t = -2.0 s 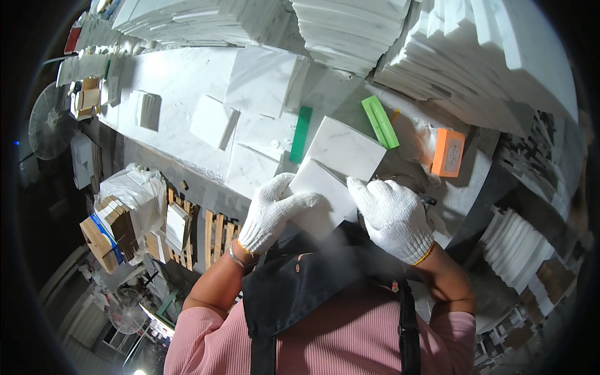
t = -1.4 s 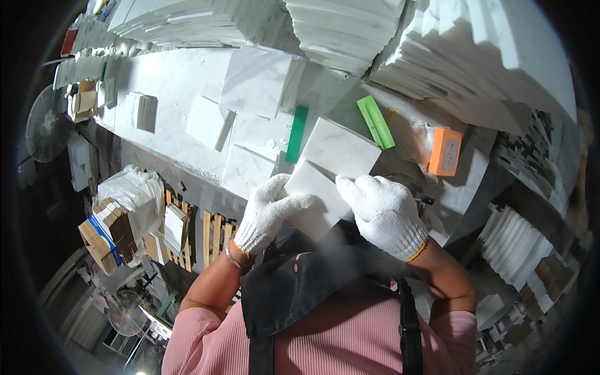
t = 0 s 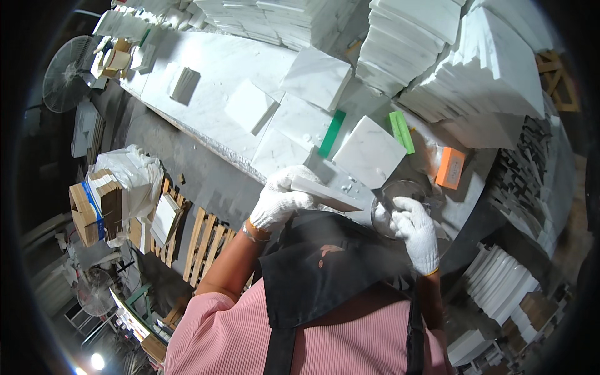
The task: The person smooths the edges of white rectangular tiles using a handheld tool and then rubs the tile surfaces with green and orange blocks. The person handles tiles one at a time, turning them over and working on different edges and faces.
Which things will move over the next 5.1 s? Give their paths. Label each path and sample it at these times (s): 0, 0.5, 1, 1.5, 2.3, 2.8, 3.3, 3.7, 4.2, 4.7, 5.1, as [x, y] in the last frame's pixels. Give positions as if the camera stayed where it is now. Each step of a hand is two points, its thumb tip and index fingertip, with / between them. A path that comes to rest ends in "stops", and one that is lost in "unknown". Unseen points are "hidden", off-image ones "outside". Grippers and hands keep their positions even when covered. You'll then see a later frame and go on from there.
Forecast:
white marble tile: [327, 195] [327, 188] [323, 178] [302, 161] [370, 164] [377, 168] [380, 172] [383, 171] [382, 172] [384, 176] [383, 176]
flat metal scraper blade: [389, 202] [404, 227] [395, 233] [395, 233] [395, 233] hidden hidden hidden hidden hidden hidden
orange sanding block: [450, 168] [450, 168] [450, 168] [450, 168] [454, 181] [404, 191] [411, 179] [408, 169] [408, 193] [414, 186] [414, 181]
left hand: [312, 203]/[314, 184] [311, 189]/[315, 161] [312, 169]/[315, 152] [284, 148]/[291, 134] [360, 193]/[384, 135] [362, 195]/[394, 139] [366, 195]/[397, 139] [364, 191]/[397, 139] [366, 196]/[398, 140] [372, 182]/[400, 143] [372, 178]/[401, 144]
right hand: [396, 216]/[396, 202] [403, 235]/[408, 225] [417, 191]/[421, 169] [354, 222]/[361, 192] [456, 182]/[477, 158] [414, 190]/[420, 167] [417, 170]/[419, 158] [412, 162]/[422, 150] [408, 184]/[424, 168] [414, 180]/[426, 165] [413, 172]/[425, 160]

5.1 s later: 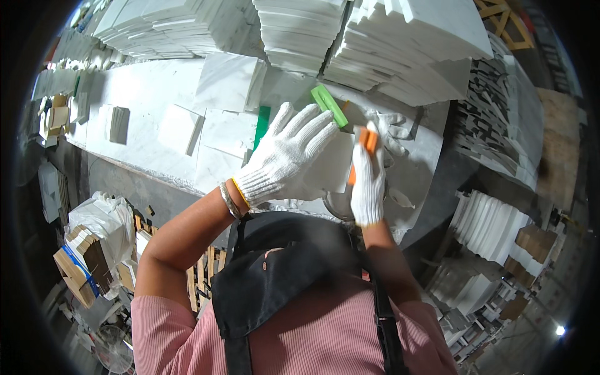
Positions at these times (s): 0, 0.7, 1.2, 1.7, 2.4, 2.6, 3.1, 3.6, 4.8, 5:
white marble tile: [323, 162] [323, 163] [321, 163] [322, 162] [322, 162] [324, 162] [322, 161] [321, 162] [321, 161] [321, 177]
orange sanding block: [363, 156] [362, 164] [360, 154] [360, 180] [362, 150] [360, 171] [361, 146] [361, 163] [401, 133] [401, 132]
left hand: [314, 167]/[334, 124] [312, 166]/[334, 124] [312, 178]/[331, 124] [311, 177]/[331, 124] [314, 183]/[332, 126] [316, 182]/[334, 125] [317, 184]/[335, 123] [313, 184]/[334, 123] [326, 208]/[310, 113] [320, 237]/[305, 126]
right hand: [356, 148]/[369, 131] [353, 160]/[372, 138] [351, 158]/[367, 135] [354, 179]/[376, 148] [358, 146]/[367, 128] [352, 170]/[378, 140] [360, 145]/[362, 129] [354, 161]/[362, 142] [400, 125]/[417, 103] [379, 186]/[388, 121]

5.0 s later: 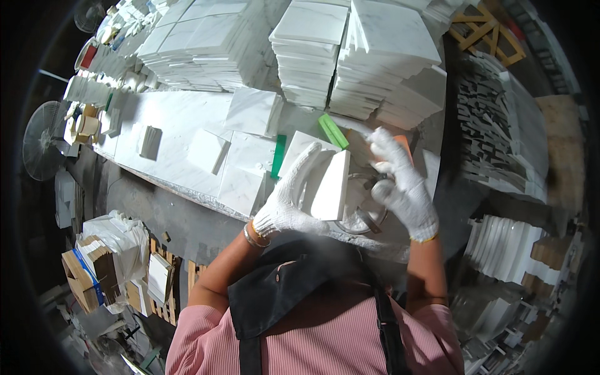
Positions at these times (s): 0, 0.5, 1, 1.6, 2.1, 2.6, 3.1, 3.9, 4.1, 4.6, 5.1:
white marble tile: [328, 185] [327, 210] [308, 206] [291, 174] [323, 166] [330, 175] stops
flat metal scraper blade: [368, 221] hidden hidden hidden [387, 202] [311, 143] [311, 164] [305, 190] [315, 158] [316, 158] [310, 162]
left hand: [327, 234]/[315, 146] [311, 264]/[324, 166] [293, 244]/[314, 167] [309, 224]/[292, 137] [339, 208]/[315, 131] [339, 195]/[331, 143] [340, 193]/[331, 135] [337, 204]/[329, 137] [339, 197]/[331, 141] [339, 197]/[334, 136] [338, 196]/[334, 134]
right hand: [374, 183]/[380, 135] [354, 152]/[361, 119] [354, 189]/[350, 164] [373, 220]/[375, 214] [397, 218]/[401, 212] [338, 154]/[330, 137] [339, 179]/[328, 160] [340, 199]/[320, 180] [347, 168]/[332, 149] [345, 174]/[334, 154] [341, 174]/[329, 157]

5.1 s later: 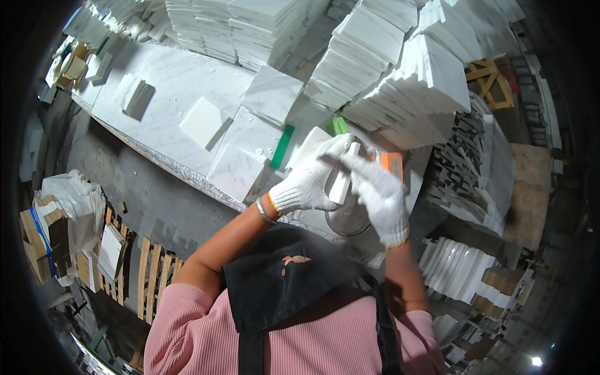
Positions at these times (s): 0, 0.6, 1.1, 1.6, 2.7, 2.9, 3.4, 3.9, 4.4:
white marble tile: [341, 174] [339, 171] [331, 170] [339, 193] [320, 196] [320, 180] [321, 182] [324, 182] [326, 184]
flat metal scraper blade: [335, 162] [335, 225] [353, 222] hidden [346, 231] [346, 231] [346, 231] [346, 231] hidden
orange sanding block: [392, 166] [392, 166] [392, 166] [392, 166] [392, 166] [392, 168] [384, 191] [368, 183] [359, 193]
left hand: [340, 199]/[352, 140] [337, 200]/[345, 137] [336, 218]/[339, 144] [337, 238]/[352, 161] [326, 191]/[319, 187] [330, 178]/[330, 161] [315, 209]/[326, 154] [316, 207]/[328, 153] [316, 204]/[332, 154]
right hand: [355, 179]/[347, 161] [352, 234]/[345, 215] [359, 232]/[361, 219] [353, 218]/[384, 175] [389, 211]/[403, 197] [390, 174]/[406, 161] [377, 198]/[398, 168] [360, 186]/[368, 166] [352, 193]/[369, 169]

